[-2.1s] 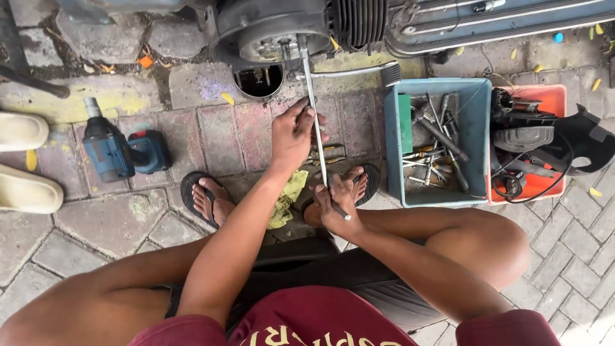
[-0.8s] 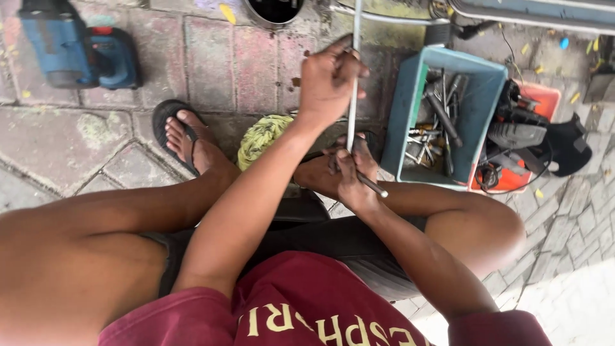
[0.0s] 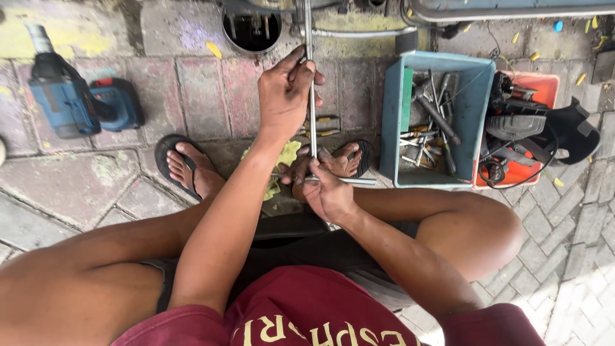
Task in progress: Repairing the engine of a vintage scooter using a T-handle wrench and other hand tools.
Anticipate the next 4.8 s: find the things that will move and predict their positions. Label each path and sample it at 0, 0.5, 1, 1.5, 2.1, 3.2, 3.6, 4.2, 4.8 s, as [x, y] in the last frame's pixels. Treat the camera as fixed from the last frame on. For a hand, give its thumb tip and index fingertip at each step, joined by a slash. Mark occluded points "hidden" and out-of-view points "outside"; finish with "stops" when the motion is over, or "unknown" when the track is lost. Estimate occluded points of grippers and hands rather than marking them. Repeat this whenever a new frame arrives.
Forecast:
steel T-handle socket wrench: [311, 91] [308, 92] [308, 96] [309, 105] [307, 98] [306, 99] [309, 98] [306, 98] [302, 98]
left hand: [312, 66]/[304, 46] [376, 210]/[361, 190] [300, 108]/[290, 91] [318, 77]/[312, 81] [314, 69]/[304, 69] [312, 73]/[302, 67] [311, 74]/[306, 71] [316, 72]/[312, 66] [304, 71]/[312, 59]
right hand: [309, 162]/[302, 159] [306, 161]/[307, 153] [323, 170]/[325, 146] [308, 152]/[306, 155] [299, 144]/[303, 139] [300, 147]/[302, 134] [299, 141]/[300, 131] [296, 142]/[294, 133] [294, 139]/[292, 131]

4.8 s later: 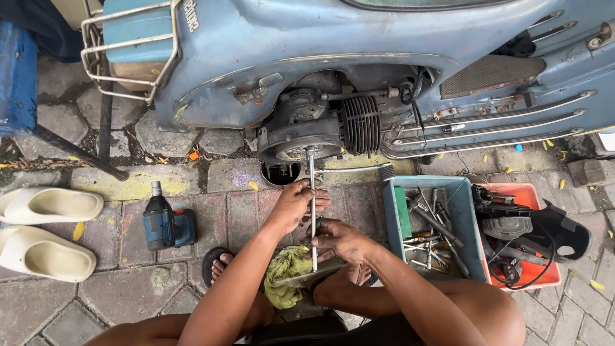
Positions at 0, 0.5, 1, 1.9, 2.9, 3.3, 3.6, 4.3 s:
steel T-handle socket wrench: [313, 211] [309, 253] [308, 257] [300, 221] [294, 212] stops
left hand: [313, 194]/[318, 187] [308, 233]/[310, 233] [271, 257]/[268, 261] [291, 194]/[296, 196] [313, 248]/[296, 265] [304, 294]/[303, 279] [273, 277]/[292, 275] [297, 208]/[299, 208]
right hand: [309, 240]/[308, 235] [323, 290]/[324, 287] [328, 287]/[330, 287] [303, 262]/[302, 260] [299, 243]/[291, 239] [300, 280]/[291, 264] [298, 273]/[308, 280] [286, 272]/[277, 280]

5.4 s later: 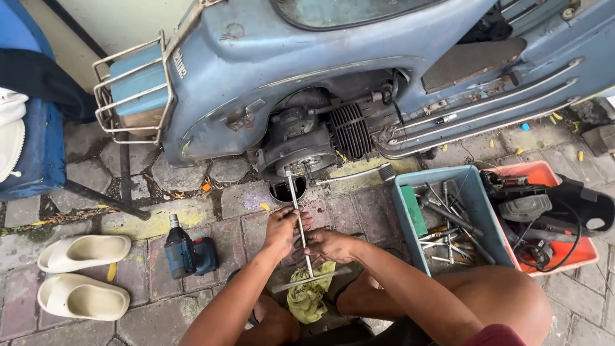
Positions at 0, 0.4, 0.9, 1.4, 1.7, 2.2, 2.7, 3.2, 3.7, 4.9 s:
steel T-handle socket wrench: [300, 224] [299, 223] [298, 226] [307, 242] [318, 265] [320, 272] [311, 234] [302, 227] [303, 222] [298, 228]
left hand: [297, 209]/[300, 208] [298, 209]/[300, 208] [295, 205]/[289, 204] [307, 231]/[310, 228] [280, 247]/[281, 242] [273, 250]/[273, 247] [310, 233]/[311, 232] [296, 223]/[296, 220] [305, 249]/[302, 249] [303, 238]/[312, 257]
right hand: [301, 250]/[302, 248] [303, 252]/[304, 248] [294, 253]/[295, 243] [315, 273]/[321, 260] [346, 285]/[348, 284] [343, 292]/[349, 291] [315, 262]/[316, 259] [305, 247]/[301, 242] [304, 249]/[306, 247] [314, 280]/[321, 282]

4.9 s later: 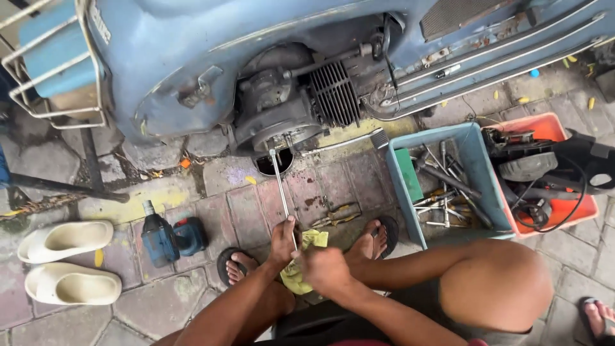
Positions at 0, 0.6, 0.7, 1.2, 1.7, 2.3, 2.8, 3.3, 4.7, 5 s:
steel T-handle socket wrench: [283, 202] [282, 197] [282, 197] [285, 198] [284, 203] [287, 197] [294, 196] stops
left hand: [290, 212]/[300, 231] [299, 210]/[299, 210] [300, 210]/[300, 212] [295, 210]/[283, 198] [339, 256]/[329, 232] [300, 252]/[294, 257] [292, 200]/[300, 200] [296, 198]/[303, 201] [297, 191]/[302, 191] [294, 190]/[299, 192]
right hand: [303, 256]/[310, 256] [289, 253]/[297, 257] [284, 253]/[288, 257] [291, 255]/[287, 255] [203, 258]/[200, 269] [306, 253]/[310, 248] [326, 245]/[329, 248] [293, 251]/[296, 248] [309, 254]/[320, 236] [307, 258]/[299, 251]

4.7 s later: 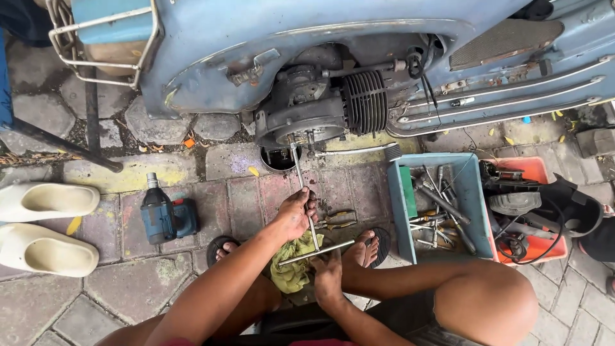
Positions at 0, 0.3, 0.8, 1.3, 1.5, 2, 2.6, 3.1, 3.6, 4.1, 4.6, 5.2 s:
steel T-handle socket wrench: [306, 202] [303, 198] [294, 197] [297, 195] [294, 198] [298, 197] [310, 222] [317, 219] [324, 205] [326, 191] stops
left hand: [310, 193]/[313, 193] [307, 191]/[310, 194] [300, 194]/[294, 197] [305, 189]/[295, 189] [296, 186]/[300, 188] [301, 185]/[303, 182] [288, 233]/[285, 238] [272, 234]/[270, 241] [316, 213]/[319, 216] [328, 222]/[326, 229] [339, 258]/[325, 249] [344, 242]/[340, 242]
right hand: [312, 257]/[323, 241] [307, 261]/[302, 253] [319, 225]/[322, 226] [292, 231]/[299, 224] [292, 228]/[291, 223] [296, 227]/[293, 217] [337, 255]/[338, 251] [333, 244]/[337, 251] [323, 226]/[322, 232] [325, 213]/[324, 219] [333, 225]/[328, 218] [336, 253]/[341, 248]

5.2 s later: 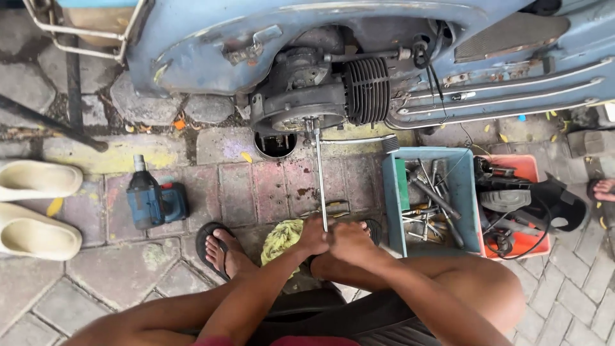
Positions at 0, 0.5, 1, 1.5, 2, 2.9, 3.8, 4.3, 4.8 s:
left hand: [335, 235]/[330, 235] [323, 193]/[333, 198] [324, 191]/[326, 195] [321, 182]/[323, 190] [321, 184]/[323, 190] [321, 180]/[325, 181] [322, 188]/[322, 189] [323, 189]/[329, 187] [327, 191]/[325, 184]
right hand: [326, 246]/[331, 241] [332, 239]/[327, 238] [330, 237]/[326, 227] [316, 241]/[312, 245] [329, 239]/[330, 239] [311, 241]/[312, 242] [334, 240]/[334, 224] [333, 236]/[318, 246] [326, 235]/[327, 218]

